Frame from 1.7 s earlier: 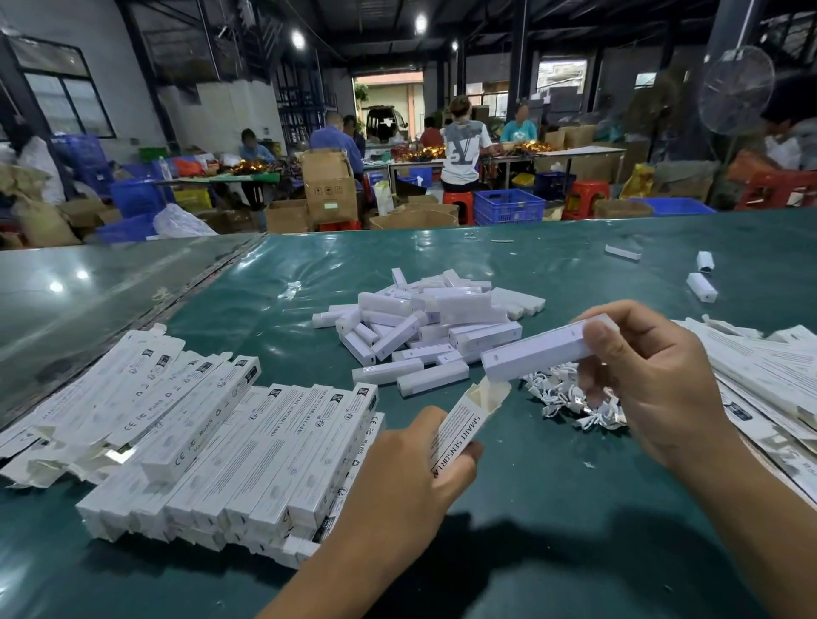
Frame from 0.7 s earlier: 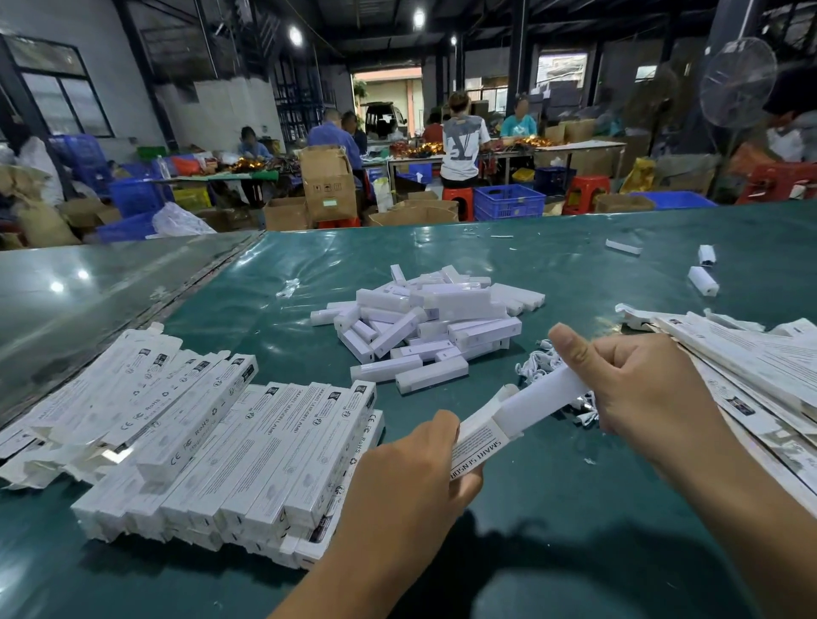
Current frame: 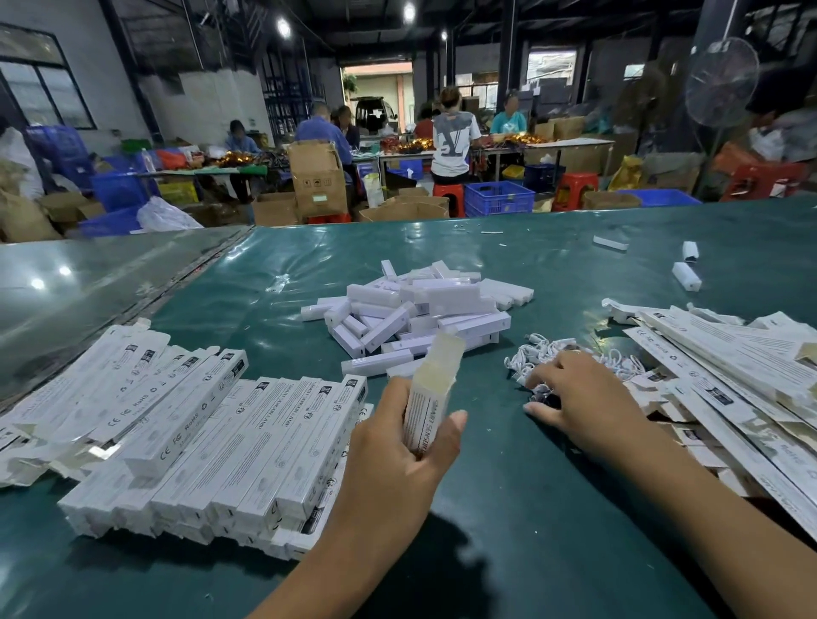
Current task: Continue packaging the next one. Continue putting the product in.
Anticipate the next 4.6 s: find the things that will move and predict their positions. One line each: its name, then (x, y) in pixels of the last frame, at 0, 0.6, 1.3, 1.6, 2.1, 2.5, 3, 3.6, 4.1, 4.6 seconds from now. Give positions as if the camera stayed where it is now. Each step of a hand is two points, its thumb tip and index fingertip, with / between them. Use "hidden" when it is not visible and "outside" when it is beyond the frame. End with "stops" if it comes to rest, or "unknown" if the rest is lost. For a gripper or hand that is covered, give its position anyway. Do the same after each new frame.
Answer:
white printed carton: (428, 402) (426, 405) (422, 419) (424, 424) (456, 410) (468, 417) (466, 416) (465, 426) (475, 429) (453, 430)
coiled white data cable: (541, 389) (521, 368) (465, 438) (469, 448) (512, 358) (509, 367) (504, 382) (499, 393) hidden hidden
left hand: (468, 417)/(442, 415) (472, 418)/(458, 422) (496, 445)/(455, 439) (491, 453)/(454, 440) (488, 427)/(460, 432) (504, 436)/(470, 433) (500, 433)/(477, 428) (505, 445)/(486, 433) (510, 451)/(484, 437) (496, 433)/(487, 424)
right hand: (521, 404)/(526, 385) (527, 340)/(531, 357) (466, 430)/(466, 422) (462, 459)/(473, 429) (536, 348)/(533, 337) (519, 374)/(528, 367) (510, 382)/(519, 376) (476, 425)/(489, 392) (499, 413)/(504, 398) (499, 388)/(480, 364)

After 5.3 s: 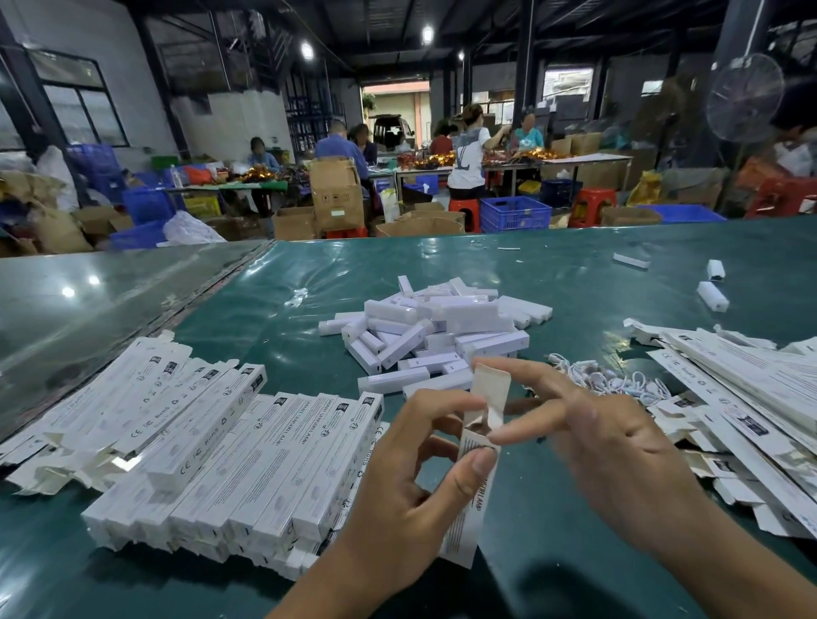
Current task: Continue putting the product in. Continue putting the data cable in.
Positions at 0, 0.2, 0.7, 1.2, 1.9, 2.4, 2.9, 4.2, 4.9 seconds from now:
white printed carton: (474, 485) (479, 488) (476, 491) (477, 493) (493, 473) (499, 458) (468, 429) (223, 430) (223, 430)
left hand: (484, 440)/(480, 396) (494, 442)/(490, 400) (502, 454)/(465, 390) (503, 457)/(476, 394) (505, 540)/(496, 462) (405, 404)/(438, 394) (452, 450)/(439, 420) (455, 466)/(445, 413) (486, 441)/(477, 415)
right hand: (571, 391)/(490, 416) (539, 374)/(484, 358) (487, 425)/(478, 406) (497, 421)/(477, 402) (498, 415)/(504, 393) (557, 368)/(500, 369) (543, 367)/(502, 381) (667, 384)/(710, 390) (507, 425)/(496, 388)

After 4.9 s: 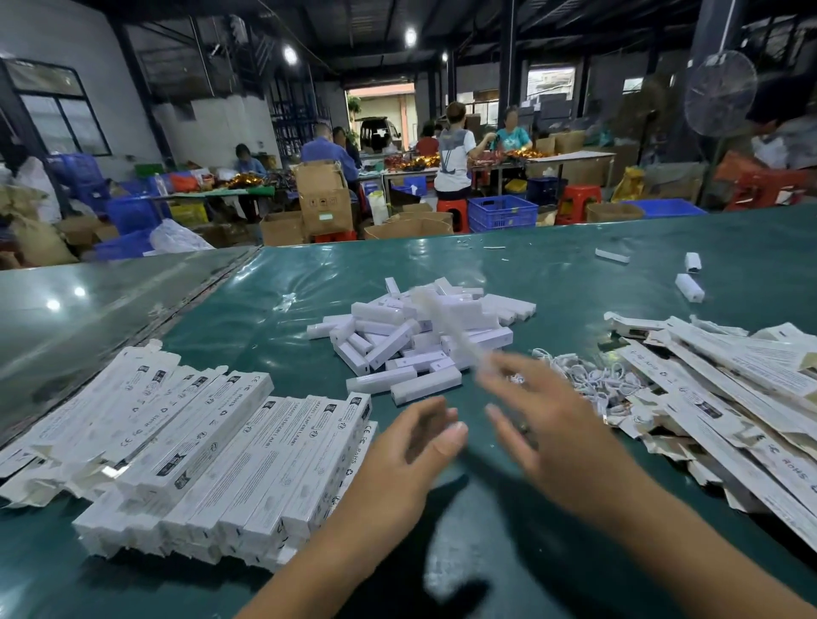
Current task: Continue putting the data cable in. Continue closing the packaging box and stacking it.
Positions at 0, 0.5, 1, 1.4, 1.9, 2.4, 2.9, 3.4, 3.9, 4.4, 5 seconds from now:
white printed carton: (457, 338) (388, 413) (447, 411) (445, 412) (450, 425) (455, 428) (453, 430) (455, 433) (450, 435) (481, 479) (455, 440)
left hand: (467, 433)/(460, 410) (436, 403)/(439, 406) (474, 450)/(467, 416) (462, 442)/(459, 420) (457, 446)/(451, 418) (464, 448)/(459, 418) (449, 454)/(452, 413) (448, 457)/(452, 417) (442, 461)/(449, 407) (479, 489)/(494, 430) (449, 454)/(423, 418)
right hand: (489, 418)/(477, 383) (440, 478)/(423, 474) (504, 404)/(483, 376) (514, 397)/(495, 362) (500, 377)/(484, 378) (495, 380)/(467, 383) (509, 376)/(473, 377) (500, 377)/(471, 367) (495, 387)/(465, 373) (486, 382)/(447, 355) (505, 410)/(485, 397)

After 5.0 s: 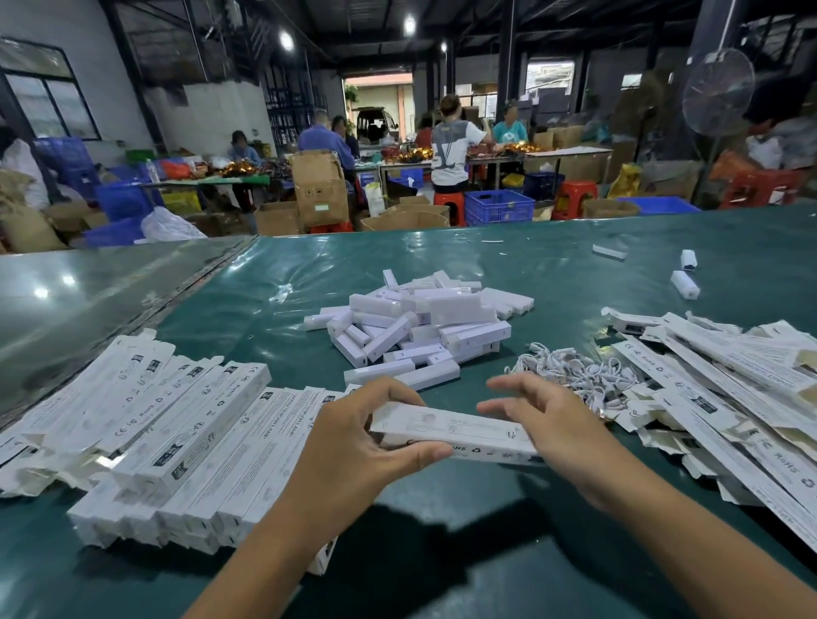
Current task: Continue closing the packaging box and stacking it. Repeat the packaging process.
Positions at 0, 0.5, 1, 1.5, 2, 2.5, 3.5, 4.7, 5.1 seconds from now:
white printed carton: (454, 433) (416, 437) (425, 429) (451, 440) (441, 439) (450, 442) (474, 460) (421, 425) (410, 424)
white bar lamp: (479, 336) (469, 335) (520, 407) (556, 370) (528, 367) (516, 381) (494, 382) hidden hidden
left hand: (451, 446)/(424, 410) (443, 411)/(427, 397) (470, 435)/(458, 439) (477, 454)/(435, 450) (469, 443)/(428, 446) (478, 452)/(439, 449) (520, 459)/(503, 454) (474, 427)/(468, 433) (469, 429)/(456, 428)
right hand: (504, 403)/(485, 389) (464, 341)/(471, 327) (496, 380)/(490, 357) (584, 307)/(563, 341) (551, 325)/(533, 358) (552, 325)/(549, 374) (564, 325)/(537, 298) (475, 416)/(480, 413) (465, 443)/(457, 416)

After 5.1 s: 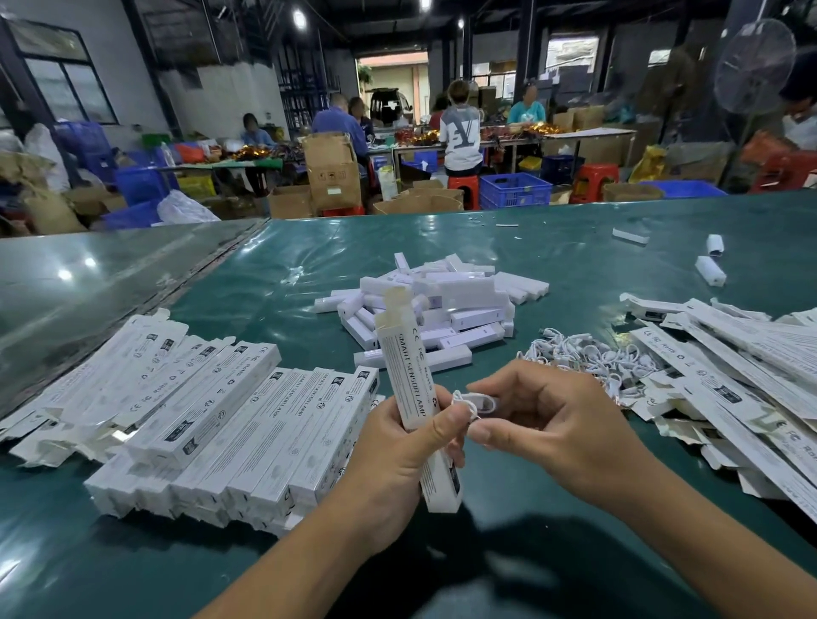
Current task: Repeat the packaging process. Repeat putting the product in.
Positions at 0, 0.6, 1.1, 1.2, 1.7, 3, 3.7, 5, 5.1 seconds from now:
white printed carton: (419, 406) (469, 400) (473, 405) (473, 404) (465, 400) (471, 406) (479, 437) (499, 443) (498, 441)
coiled white data cable: (471, 405) (522, 348) (510, 352) (508, 352) hidden hidden hidden hidden hidden
left hand: (479, 412)/(466, 411) (499, 429)/(465, 413) (503, 434)/(469, 424) (504, 432)/(469, 426) (499, 427)/(472, 405) (504, 426)/(487, 399) (490, 420)/(479, 352) (503, 430)/(511, 376) (501, 426)/(508, 375)
right hand: (474, 426)/(467, 399) (531, 366)/(533, 341) (517, 380)/(509, 342) (516, 382)/(523, 349) (504, 386)/(488, 364) (478, 405)/(465, 372) (504, 386)/(481, 375) (557, 371)/(505, 338) (561, 364)/(505, 339)

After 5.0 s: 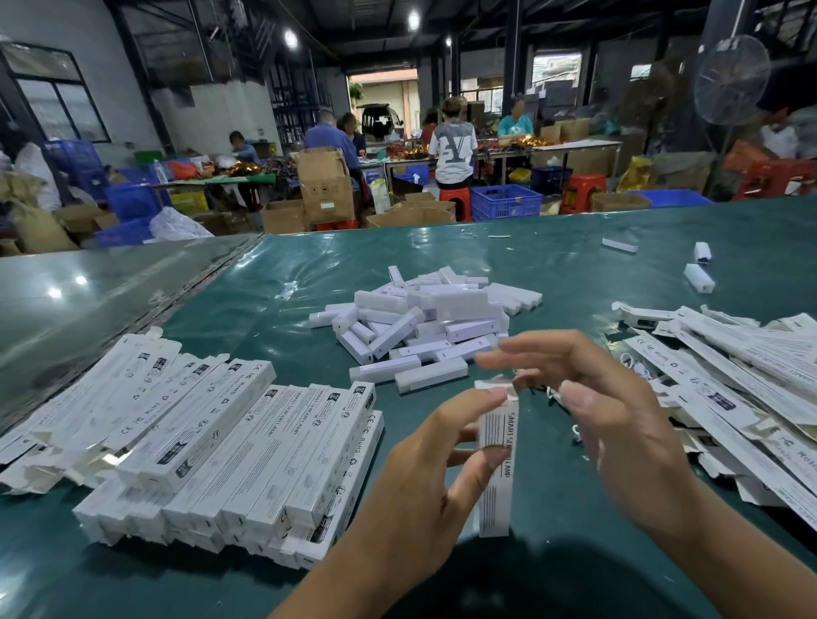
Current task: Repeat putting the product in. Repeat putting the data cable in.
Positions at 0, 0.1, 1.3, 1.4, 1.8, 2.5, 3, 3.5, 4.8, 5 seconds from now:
white printed carton: (497, 459) (496, 458) (496, 444) (493, 445) (280, 378) (262, 390) (236, 425) stops
white printed carton: hidden hidden hidden hidden hidden hidden (675, 350) (503, 380) (494, 408) (490, 408)
left hand: (500, 445)/(507, 391) (499, 441)/(504, 389) (495, 470)/(470, 412) (493, 464)/(473, 430) (279, 396)/(245, 399) (274, 415)/(237, 383) (574, 459)/(564, 426) (499, 430)/(507, 383) (492, 442)/(485, 412) (483, 436)/(485, 401)
right hand: (553, 385)/(500, 352) (556, 377)/(500, 353) (528, 377)/(517, 424) (524, 380)/(515, 428) (533, 362)/(509, 392) (610, 375)/(624, 365) (679, 392)/(688, 396) (512, 364)/(512, 357) (528, 376)/(530, 365) (521, 371)/(497, 370)

